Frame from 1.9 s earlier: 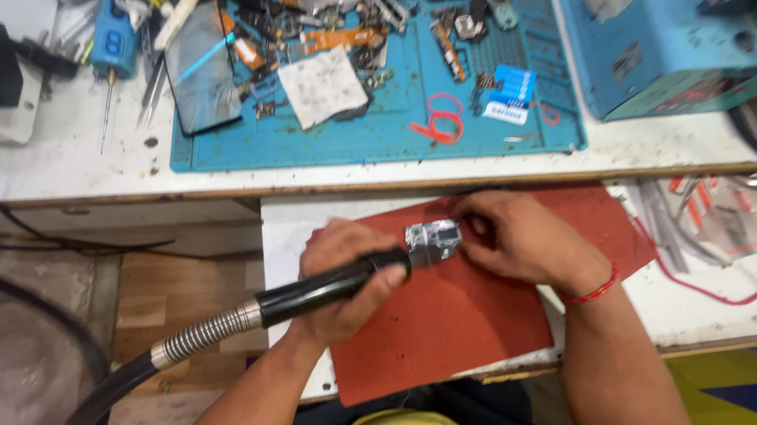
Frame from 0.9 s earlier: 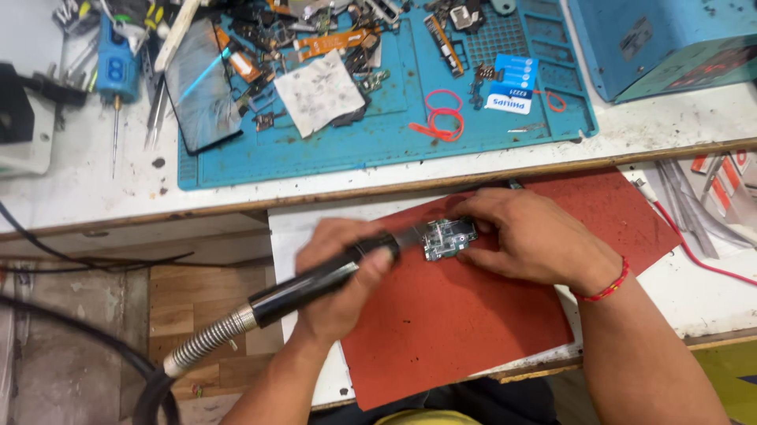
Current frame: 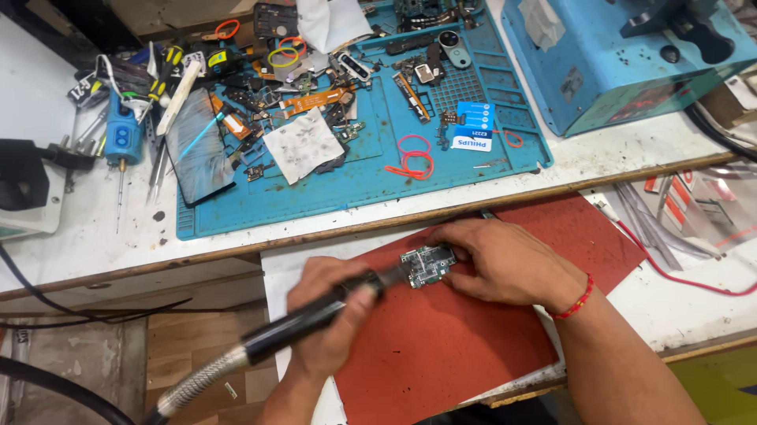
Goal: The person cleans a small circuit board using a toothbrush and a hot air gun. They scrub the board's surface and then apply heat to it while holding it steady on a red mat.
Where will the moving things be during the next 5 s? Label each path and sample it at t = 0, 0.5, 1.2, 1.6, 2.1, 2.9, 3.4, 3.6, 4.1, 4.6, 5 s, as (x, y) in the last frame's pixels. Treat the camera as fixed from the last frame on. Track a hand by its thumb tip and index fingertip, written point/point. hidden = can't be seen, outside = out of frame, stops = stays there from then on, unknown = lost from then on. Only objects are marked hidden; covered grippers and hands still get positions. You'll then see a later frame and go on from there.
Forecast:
black hot air gun: (311, 318) (324, 321) (335, 321) (325, 315) (336, 322) (314, 311) (306, 306) (316, 304) (317, 302) (324, 304) (309, 298)
left hand: (372, 290)/(364, 268) (375, 292)/(369, 272) (389, 301)/(379, 273) (385, 297)/(375, 267) (389, 299)/(377, 273) (377, 299)/(369, 278) (361, 283)/(361, 269) (375, 288)/(367, 267) (375, 284)/(365, 260) (377, 286)/(367, 263) (365, 273)/(356, 255)
right hand: (453, 272)/(427, 238) (452, 272)/(427, 232) (451, 264)/(438, 239) (447, 267)/(429, 239) (446, 270)/(428, 242) (439, 278)/(421, 248) (451, 269)/(438, 243) stops

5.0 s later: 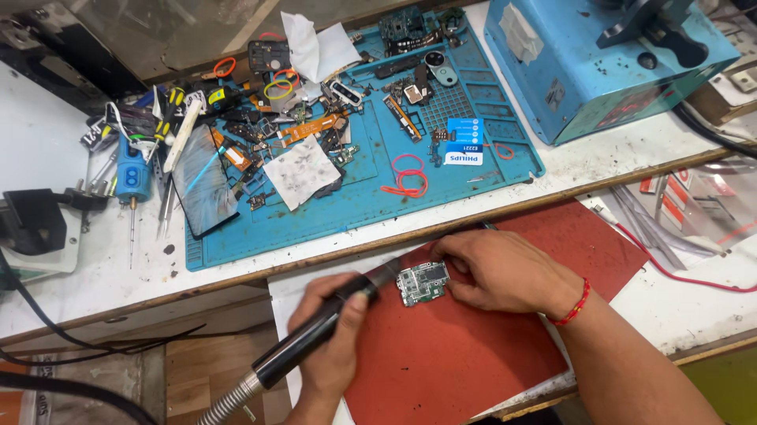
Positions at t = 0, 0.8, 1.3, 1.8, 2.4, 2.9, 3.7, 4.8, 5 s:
black hot air gun: (315, 331) (324, 337) (323, 339) (332, 341) (320, 330) (314, 329) (330, 341) (313, 334) (346, 340)
left hand: (367, 301)/(358, 283) (381, 313)/(374, 293) (374, 312)/(368, 291) (382, 313)/(373, 291) (373, 303)/(363, 282) (371, 308)/(364, 289) (381, 319)/(371, 294) (368, 306)/(359, 289) (381, 329)/(372, 310)
right hand: (454, 282)/(435, 259) (457, 286)/(439, 259) (455, 285)/(437, 260) (455, 282)/(433, 254) (451, 283)/(431, 251) (462, 280)/(444, 249) (464, 275)/(443, 250) (450, 285)/(428, 259) (440, 295)/(427, 276)

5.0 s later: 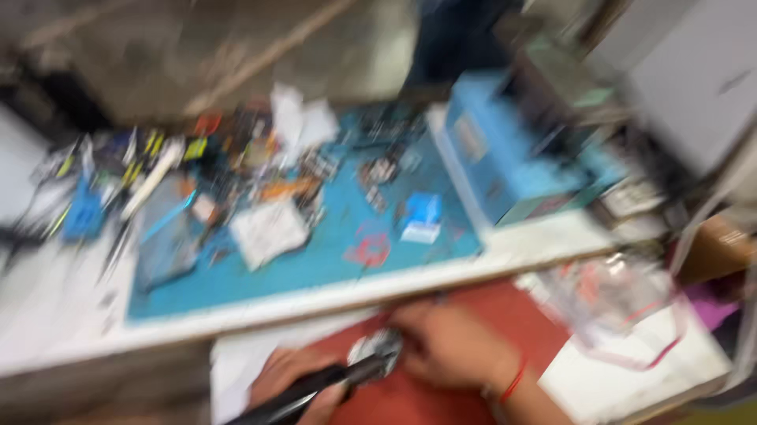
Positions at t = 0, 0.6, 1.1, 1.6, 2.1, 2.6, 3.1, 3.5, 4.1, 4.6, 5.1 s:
black hot air gun: (302, 396) (312, 355) (320, 353) (309, 364) outside (293, 424) (293, 422) (288, 402) (272, 405) (271, 406) (281, 408)
left hand: (339, 384)/(331, 364) (321, 352)/(329, 343) (333, 352)/(340, 344) (334, 358)/(322, 340) (344, 396)/(335, 375) (356, 404)/(342, 380) (354, 400)/(342, 371) (346, 378)/(333, 351) (330, 382)/(322, 356) (326, 374)/(316, 356) (339, 388)/(330, 364)
right hand: (399, 350)/(387, 330) (422, 353)/(412, 333) (425, 348)/(416, 328) (417, 342)/(407, 322) (411, 360)/(397, 337) (408, 352)/(394, 324) (413, 351)/(401, 323) (411, 350)/(392, 324) (414, 345)/(396, 320) (407, 362)/(393, 319) (405, 356)/(389, 318)

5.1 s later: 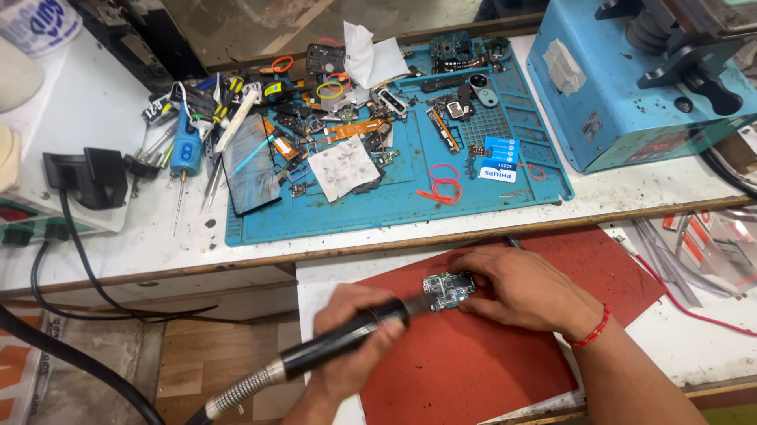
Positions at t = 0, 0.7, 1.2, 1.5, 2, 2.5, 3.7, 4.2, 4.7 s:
black hot air gun: (343, 338) (351, 345) (355, 342) (381, 304) (381, 304) (378, 313) (329, 329) (329, 332) (339, 336)
left hand: (398, 327)/(390, 304) (412, 343)/(396, 307) (405, 336)/(393, 309) (390, 300)/(388, 285) (387, 304)/(390, 293) (382, 311)/(385, 299) (377, 311)/(369, 289) (384, 318)/(375, 298) (394, 322)/(379, 299)
right hand: (464, 306)/(450, 267) (466, 295)/(451, 270) (467, 293)/(457, 273) (470, 294)/(459, 273) (461, 292)/(452, 269) (460, 290)/(451, 268) (460, 295)/(453, 266) stops

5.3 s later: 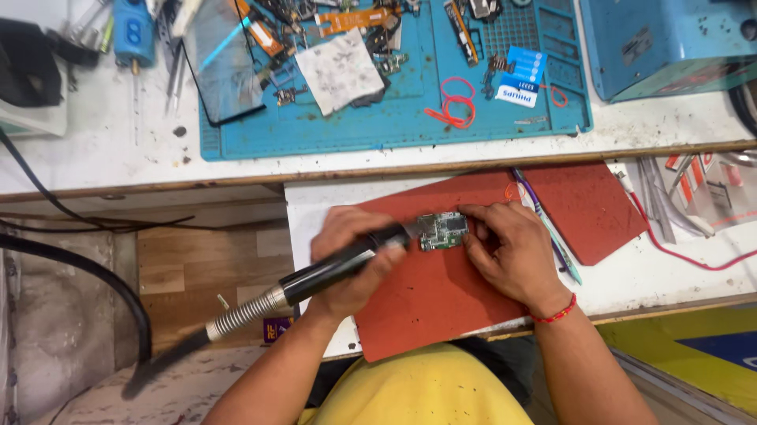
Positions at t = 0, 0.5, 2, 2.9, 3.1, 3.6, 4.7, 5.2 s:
black hot air gun: (343, 262) (351, 261) (337, 230) (336, 255) (338, 259) (327, 253) (329, 230) (332, 222)
left hand: (404, 250)/(388, 225) (411, 255)/(397, 231) (360, 222)/(363, 201) (393, 238)/(379, 211) (397, 245)/(383, 220) (380, 229)/(366, 207) (347, 223)/(355, 199) (357, 226)/(357, 196)
right hand: (469, 236)/(463, 211) (478, 242)/(469, 218) (479, 248)/(476, 225) (469, 232)/(463, 204) (467, 230)/(463, 202) (475, 228)/(470, 200) (479, 249)/(475, 218) (475, 257)/(473, 233)

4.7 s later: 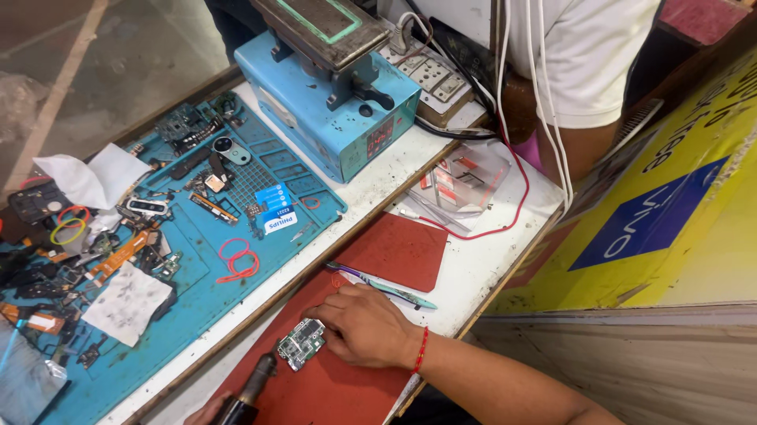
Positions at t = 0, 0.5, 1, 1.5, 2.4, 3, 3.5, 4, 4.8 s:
black hot air gun: (239, 410) (234, 402) (250, 407) (250, 424) outside outside outside outside (211, 406)
left hand: (249, 390)/(246, 362) (257, 386)/(244, 359) (264, 409)/(251, 376) (257, 422)/(247, 397) (250, 404)/(231, 390) (251, 402)/(237, 393) (248, 422)/(231, 404) unknown
right hand: (329, 334)/(308, 317) (332, 342)/(317, 327) (328, 337)/(311, 319) (323, 335)/(303, 320) (312, 329)/(294, 312) (315, 329)/(294, 314) (311, 331)/(288, 319) (328, 340)/(309, 323) (327, 350)/(309, 336)

